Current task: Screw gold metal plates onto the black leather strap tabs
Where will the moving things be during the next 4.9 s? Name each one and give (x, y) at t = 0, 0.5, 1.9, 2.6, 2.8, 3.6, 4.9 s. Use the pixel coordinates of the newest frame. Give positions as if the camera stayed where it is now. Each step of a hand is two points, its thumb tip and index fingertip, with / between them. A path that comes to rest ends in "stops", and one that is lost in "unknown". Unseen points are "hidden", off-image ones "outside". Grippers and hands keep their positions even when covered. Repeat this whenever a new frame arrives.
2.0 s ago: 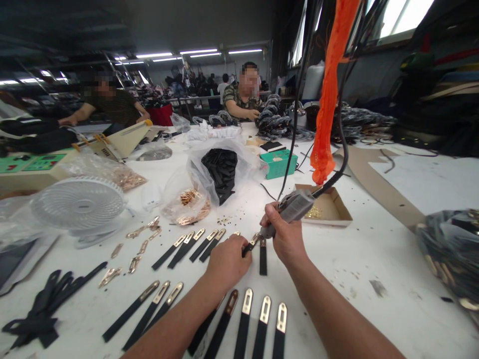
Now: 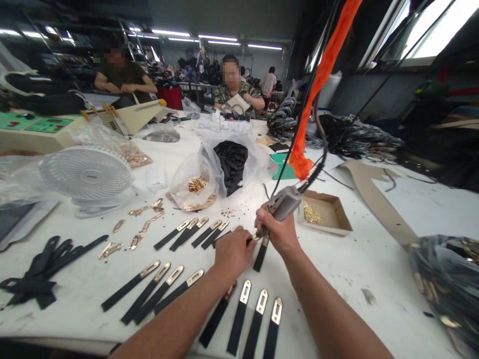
gray electric screwdriver: (280, 207) (288, 214) (292, 216) (291, 216) (293, 217) (303, 212) (294, 213)
black strap tab with gold plate: (252, 239) (247, 243) (244, 245) (246, 245) (247, 245) (250, 241) hidden
black strap tab with gold plate: (261, 254) (261, 254) (261, 254) (261, 254) (261, 254) (261, 254) (259, 241)
left hand: (252, 240)/(251, 244) (248, 253)/(248, 240) (248, 245)/(247, 242) (250, 242)/(251, 242) (250, 242)/(251, 243) (252, 246)/(250, 242) (264, 243)/(261, 246)
right hand: (256, 211)/(261, 216) (270, 209)/(272, 217) (274, 210)/(273, 218) (273, 209)/(272, 218) (274, 209)/(273, 217) (281, 205)/(282, 213) (269, 216)/(273, 224)

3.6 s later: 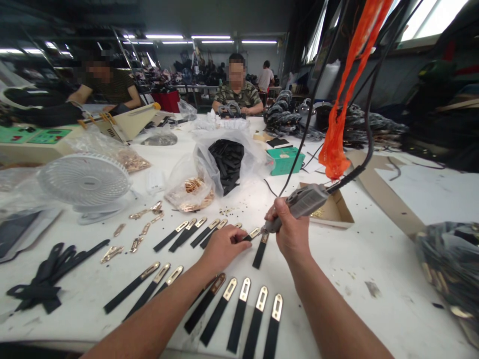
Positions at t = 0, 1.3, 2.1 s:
gray electric screwdriver: (298, 206) (290, 207) (282, 209)
black strap tab with gold plate: (260, 251) (260, 238) (261, 242)
left hand: (250, 243)/(249, 239) (262, 240)/(260, 243) (263, 242)/(263, 242)
right hand: (275, 200)/(277, 208) (264, 212)/(269, 220) (259, 215)/(266, 222)

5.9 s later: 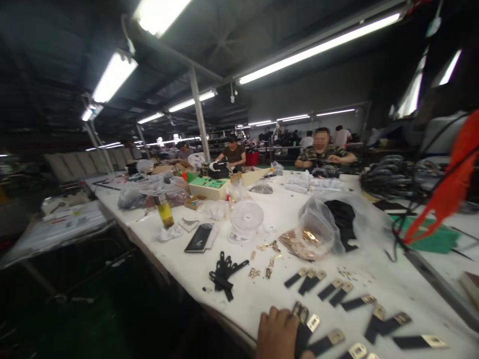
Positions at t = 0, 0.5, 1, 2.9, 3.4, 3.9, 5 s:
large bunch of black tabs with gold plates: (314, 337) outside (366, 358) hidden hidden hidden hidden
small bunch of black tabs with gold plates: (352, 301) (352, 301) (352, 301) (352, 301) (352, 301) (352, 301) (345, 284)
left hand: (300, 345)/(298, 322) outside/(334, 337) (356, 356)/(362, 336) unknown

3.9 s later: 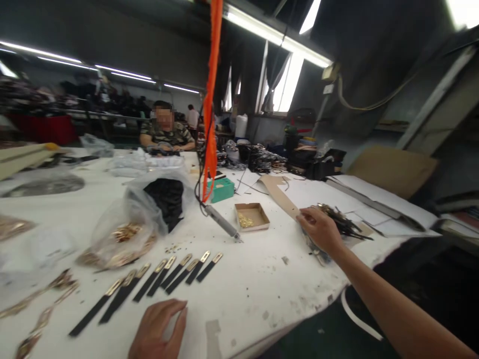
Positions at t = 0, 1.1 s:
small bunch of black tabs with gold plates: (153, 280) (155, 290)
left hand: (180, 316)/(181, 311) (149, 304)/(157, 281)
right hand: (296, 219)/(297, 214) (165, 289)/(166, 270)

